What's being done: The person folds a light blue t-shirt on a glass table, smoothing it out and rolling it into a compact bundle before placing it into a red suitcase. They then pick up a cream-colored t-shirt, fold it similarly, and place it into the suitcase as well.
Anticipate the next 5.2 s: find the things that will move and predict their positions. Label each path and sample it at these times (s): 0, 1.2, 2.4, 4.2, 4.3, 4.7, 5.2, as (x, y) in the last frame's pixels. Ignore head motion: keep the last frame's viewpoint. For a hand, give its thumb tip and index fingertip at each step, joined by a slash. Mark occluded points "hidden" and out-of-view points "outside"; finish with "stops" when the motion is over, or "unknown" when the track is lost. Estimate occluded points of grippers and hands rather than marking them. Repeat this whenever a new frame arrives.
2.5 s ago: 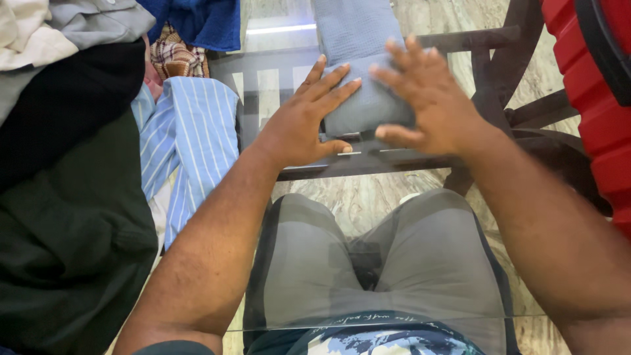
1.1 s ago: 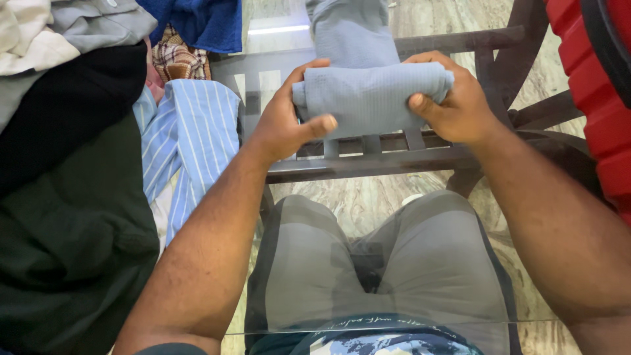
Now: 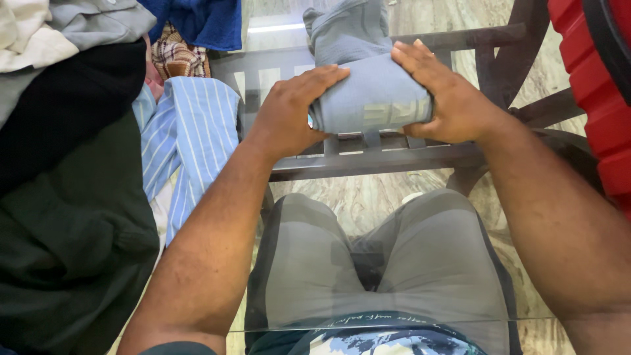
light blue t-shirt: (370, 91) (380, 101) (374, 103) outside outside outside outside
left hand: (337, 137)/(346, 71) (355, 111)/(344, 54) (331, 115)/(342, 84) outside outside outside outside
right hand: (406, 136)/(395, 56) (403, 84)/(421, 30) (432, 69)/(416, 49) unknown

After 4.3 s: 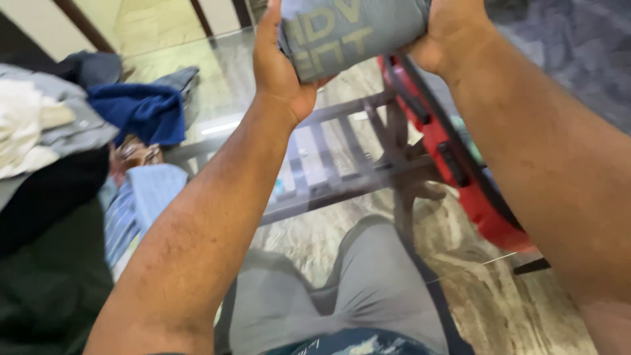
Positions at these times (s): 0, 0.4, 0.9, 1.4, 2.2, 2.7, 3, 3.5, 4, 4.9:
light blue t-shirt: (353, 34) (458, 35) (464, 88) (466, 107) hidden hidden hidden hidden hidden hidden
cream t-shirt: (25, 126) (25, 126) (25, 126) (25, 126) (25, 126) (25, 126) (25, 126) outside (238, 105) (276, 128)
left hand: (272, 6)/(312, 8) (438, 22)/(393, 11) (461, 80)/(423, 56) (443, 113)/(436, 107) (271, 59)/(298, 44) outside/(64, 120) outside outside outside (257, 195)/(252, 166)

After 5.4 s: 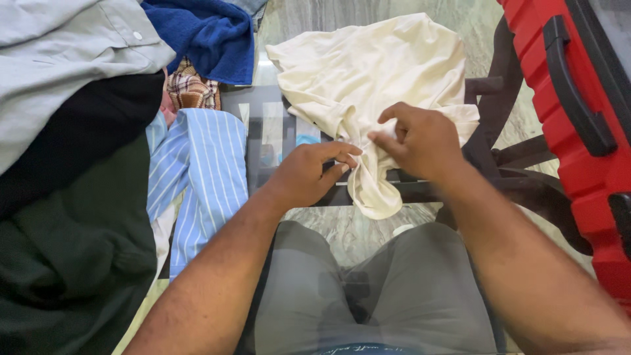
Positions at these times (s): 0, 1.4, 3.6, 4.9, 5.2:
cream t-shirt: (375, 89) (358, 101) (366, 67) outside (383, 75)
left hand: (342, 168)/(353, 156) (283, 110)/(310, 107) (282, 41)/(282, 21) (189, 28)/outside (253, 151)/(254, 147)
right hand: (373, 140)/(386, 129) (406, 120)/(408, 92) (496, 28)/(499, 11) unknown

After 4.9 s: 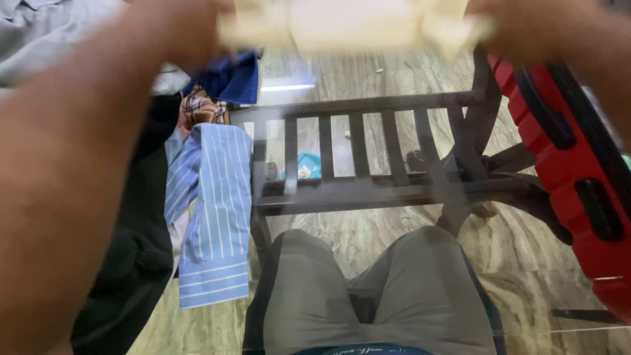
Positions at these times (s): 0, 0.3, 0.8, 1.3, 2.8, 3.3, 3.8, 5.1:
cream t-shirt: (350, 25) (363, 101) (359, 107) (363, 129) (354, 146) (370, 135) (376, 137) (385, 151)
left hand: (198, 71)/(216, 46) (254, 171)/(254, 168) (296, 151)/(278, 125) (313, 176)/(291, 164) (311, 81)/(295, 62) (342, 190)/(338, 160) (260, 157)/(243, 157) (332, 167)/(318, 137)

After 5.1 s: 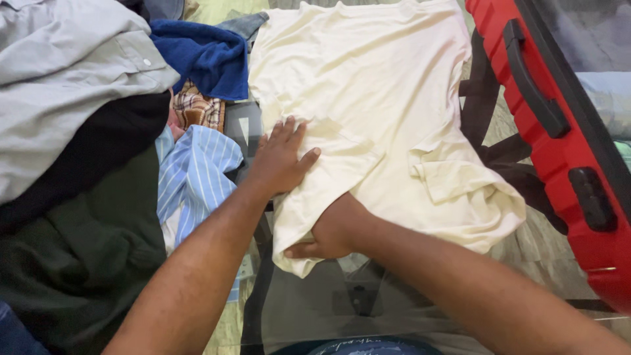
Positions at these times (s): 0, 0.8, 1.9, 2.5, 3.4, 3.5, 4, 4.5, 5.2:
cream t-shirt: (370, 133) (365, 138) (363, 140) (352, 139) (353, 134) (353, 134) (356, 134) (359, 112) (358, 111)
left hand: (318, 152)/(305, 122) (353, 174)/(335, 129) (352, 153)/(345, 160) (330, 172)/(322, 132) (273, 180)/(291, 134) (275, 192)/(306, 150) (275, 211)/(317, 220) (292, 143)/(306, 147) (299, 170)/(295, 125)
right hand: (292, 256)/(281, 210) (414, 158)/(422, 143) (378, 103)/(386, 90) (356, 164)/(366, 115) (440, 146)/(424, 99) (438, 157)/(413, 107) (437, 193)/(399, 199) (423, 122)/(408, 128) (431, 146)/(420, 130)

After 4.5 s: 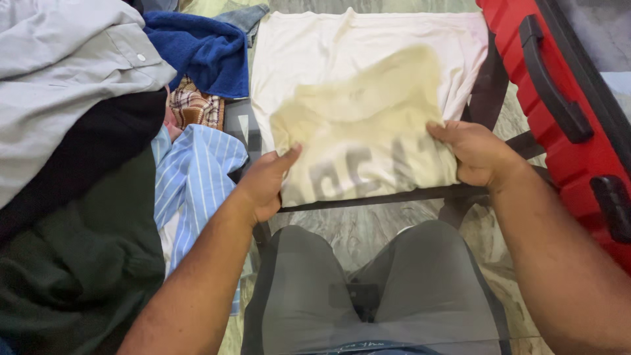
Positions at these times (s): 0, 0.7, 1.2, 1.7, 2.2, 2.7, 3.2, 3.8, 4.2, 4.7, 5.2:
cream t-shirt: (367, 113) (366, 113) (364, 112) (364, 110) (366, 112) (364, 132) (368, 140) (367, 138) (366, 136) (338, 140) (328, 144)
left hand: (296, 147)/(310, 151) (304, 175)/(298, 128) (301, 157)/(298, 128) (303, 166)/(295, 128) (337, 199)/(335, 157) (332, 248)/(336, 200) (392, 250)/(393, 200) (464, 222)/(462, 215) (439, 192)/(438, 187) (394, 202)/(399, 198) (362, 223)/(370, 224)
right hand: (433, 123)/(416, 129) (441, 149)/(430, 132) (429, 136)/(427, 111) (435, 141)/(432, 116) (382, 167)/(387, 125) (393, 212)/(386, 153) (450, 114)/(480, 97) (451, 113)/(468, 98) (475, 85)/(456, 80) (423, 27)/(415, 31) (327, 102)/(337, 77)

